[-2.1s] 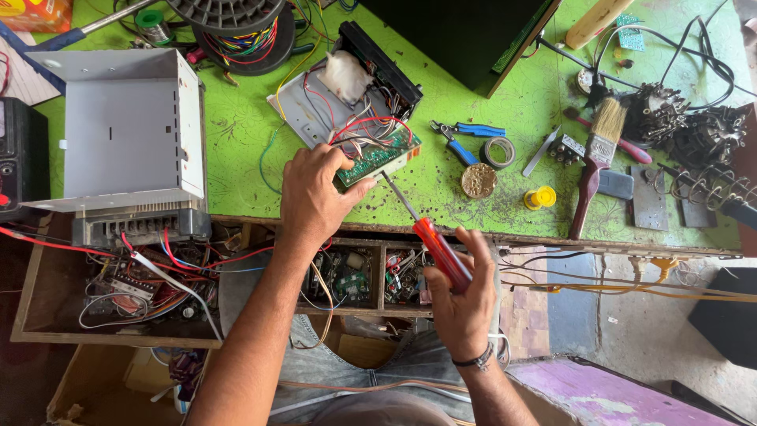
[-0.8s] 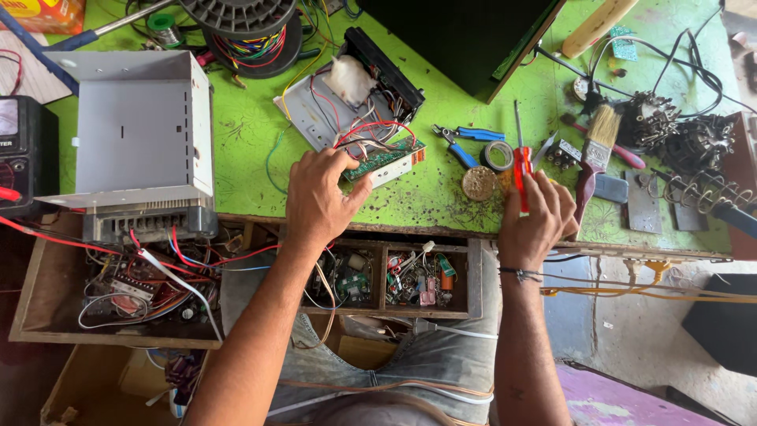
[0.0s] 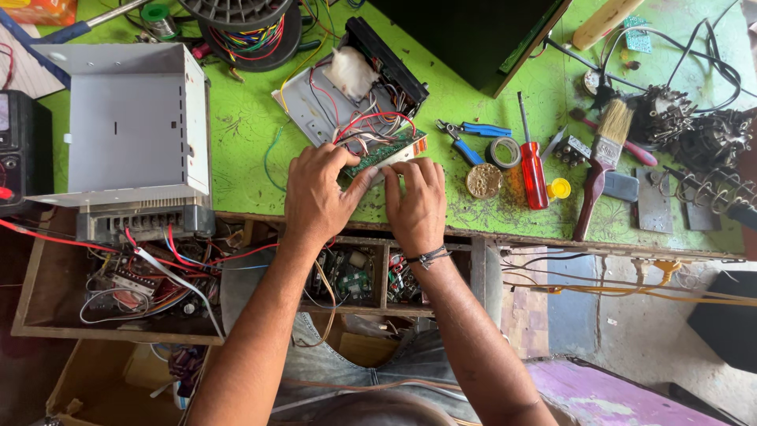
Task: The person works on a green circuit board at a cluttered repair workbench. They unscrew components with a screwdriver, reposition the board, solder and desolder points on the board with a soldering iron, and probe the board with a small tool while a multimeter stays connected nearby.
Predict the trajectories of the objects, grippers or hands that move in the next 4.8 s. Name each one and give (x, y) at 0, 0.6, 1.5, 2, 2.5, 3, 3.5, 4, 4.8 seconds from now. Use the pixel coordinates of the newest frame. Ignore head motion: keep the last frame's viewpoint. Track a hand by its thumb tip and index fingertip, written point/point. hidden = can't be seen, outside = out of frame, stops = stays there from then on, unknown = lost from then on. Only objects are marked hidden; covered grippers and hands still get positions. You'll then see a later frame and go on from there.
red-handled screwdriver: (531, 160) (531, 160) (531, 160) (531, 160) (531, 160) (531, 160) (531, 160) (531, 160) (560, 172)
small yellow spool: (558, 189) (558, 189) (558, 189) (558, 189) (558, 189) (558, 189) (558, 189) (556, 184) (576, 177)
right hand: (389, 172)/(395, 168) (388, 169)/(395, 168) (389, 171)/(395, 167) (388, 171)/(400, 171) (391, 175)/(398, 172) (387, 170)/(396, 173) (436, 164)/(441, 166) (524, 200)/(553, 181) (544, 198)/(567, 180)

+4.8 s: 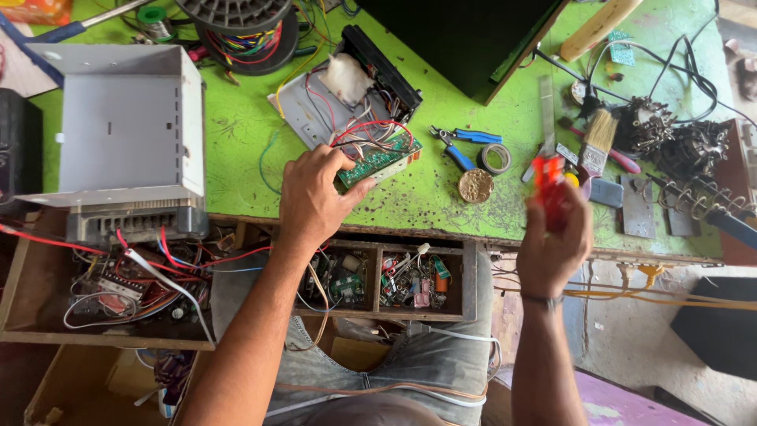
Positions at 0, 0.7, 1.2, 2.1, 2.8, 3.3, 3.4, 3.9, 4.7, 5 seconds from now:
red-handled screwdriver: (549, 178) (458, 219) (449, 223) (449, 220) (448, 221) (447, 221) (445, 220) (448, 218) (525, 180) (525, 180)
right hand: (533, 203)/(555, 186) (464, 242)/(481, 228) (445, 253)/(486, 228) (466, 250)/(496, 226) (460, 252)/(490, 229) (459, 253)/(488, 228) (460, 253)/(486, 229) (464, 248)/(478, 226) (471, 188)/(490, 170) (401, 159)/(409, 160)

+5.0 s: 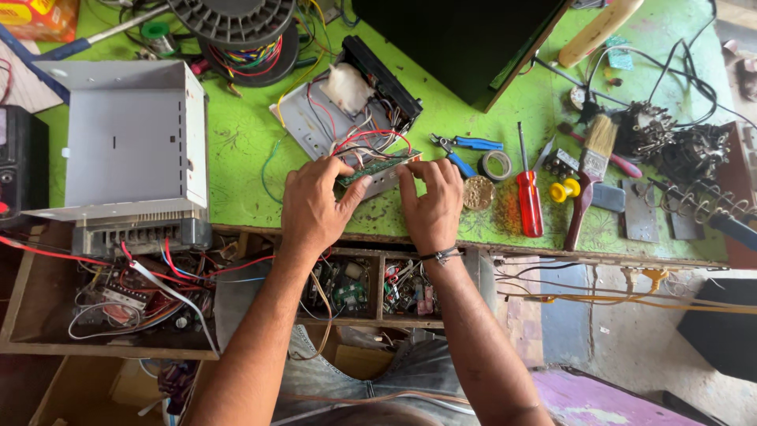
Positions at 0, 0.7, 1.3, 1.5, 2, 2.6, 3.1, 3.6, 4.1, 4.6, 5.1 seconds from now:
small perforated metal plate: (382, 182) (383, 181) (381, 182) (382, 181) (382, 181) (383, 180) (385, 181) (389, 180) (379, 183) (512, 103) (509, 133)
left hand: (368, 179)/(347, 174) (368, 180)/(347, 175) (368, 180)/(346, 174) (367, 180)/(345, 174) (368, 180)/(346, 175) (368, 181)/(346, 175) (370, 182)/(347, 174) (370, 182)/(347, 173) (364, 178)/(346, 172) (357, 167)/(344, 170) (363, 173)/(345, 173)
right hand: (402, 168)/(410, 168) (401, 171)/(410, 169) (400, 174)/(412, 172) (402, 174)/(410, 171) (399, 172)/(412, 176) (400, 172)/(410, 175) (403, 176)/(410, 176) (426, 170)/(434, 169) (387, 201)/(396, 162) (518, 128)/(519, 119) (460, 164)/(470, 138)

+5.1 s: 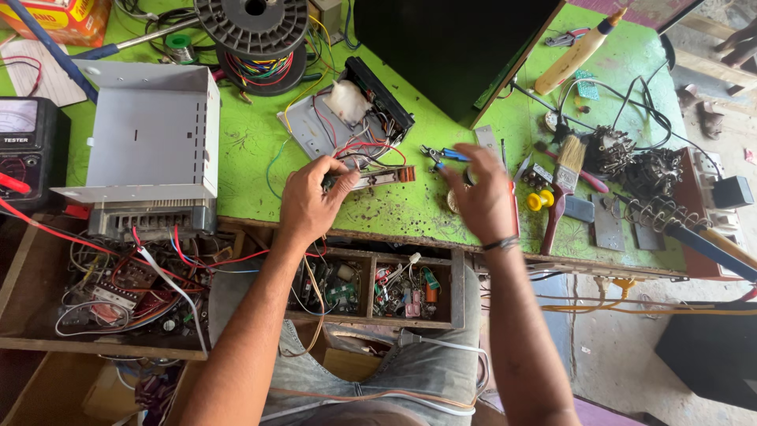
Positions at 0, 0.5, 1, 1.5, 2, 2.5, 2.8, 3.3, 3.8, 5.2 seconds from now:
green circuit board: (376, 176) (353, 208) (354, 207) (351, 204) (341, 204) (339, 191) (334, 192) stops
left hand: (361, 172)/(344, 173) (331, 194)/(323, 193) (336, 196)/(322, 196) (337, 196)/(317, 179) (334, 230)/(295, 189) (335, 208)/(320, 163) (330, 208)/(309, 163) (324, 206)/(306, 168) (321, 212)/(304, 182) (324, 208)/(307, 180)
right hand: (447, 170)/(457, 147) (374, 226)/(387, 202) (370, 220)/(389, 202) (368, 226)/(387, 209) (372, 232)/(386, 222) (352, 222)/(374, 179) (348, 224)/(365, 184) stops

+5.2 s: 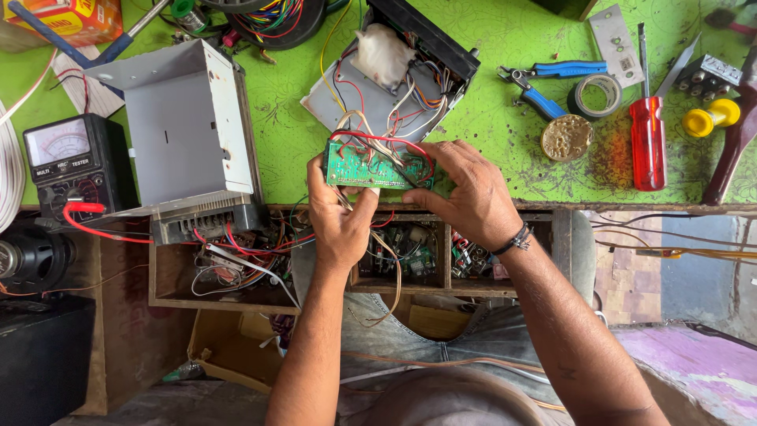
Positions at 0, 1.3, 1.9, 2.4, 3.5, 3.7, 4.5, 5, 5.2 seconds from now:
green circuit board: (378, 167) (380, 166) (379, 165) (380, 164) (382, 162) (389, 155) (409, 149) stops
small black IC chip: hidden hidden hidden hidden hidden hidden (382, 189) (402, 203) hidden
left hand: (373, 182)/(348, 152) (361, 182)/(349, 166) (334, 179)/(344, 159) (334, 179)/(347, 161) (367, 175)/(352, 157) (373, 181)/(359, 160) (364, 174)/(372, 157) stops
right hand: (404, 203)/(414, 145) (406, 200)/(417, 144) (406, 200)/(417, 145) (406, 200)/(416, 144) (408, 197)/(421, 142) (417, 180)/(435, 127) (395, 204)/(400, 198) (412, 211)/(414, 213) (457, 308)/(457, 290)

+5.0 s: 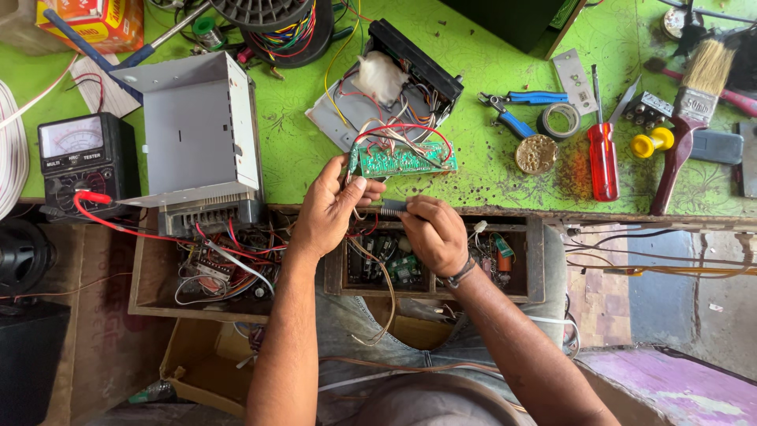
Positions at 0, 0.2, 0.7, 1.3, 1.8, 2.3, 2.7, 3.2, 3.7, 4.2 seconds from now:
green circuit board: (405, 159) (406, 159) (408, 159) (406, 160) (399, 162) (373, 166) stops
small black IC chip: (394, 206) hidden hidden hidden (637, 23) (637, 23) (637, 23) hidden hidden hidden
left hand: (362, 175)/(369, 161) (363, 178)/(370, 164) (365, 178)/(370, 167) (363, 177)/(373, 175) (351, 172)/(365, 163) (374, 187)/(345, 154) (365, 184)/(344, 164) (360, 183)/(341, 161) (389, 193)/(327, 147) (383, 190)/(328, 147)
right hand: (402, 213)/(405, 214) (442, 297)/(443, 276) (495, 380)/(504, 361) (603, 130)/(618, 143) (433, 185)/(445, 137) (402, 199)/(417, 154) (400, 199)/(415, 158) (398, 204)/(415, 164) (400, 199)/(416, 156) (400, 199)/(416, 157)

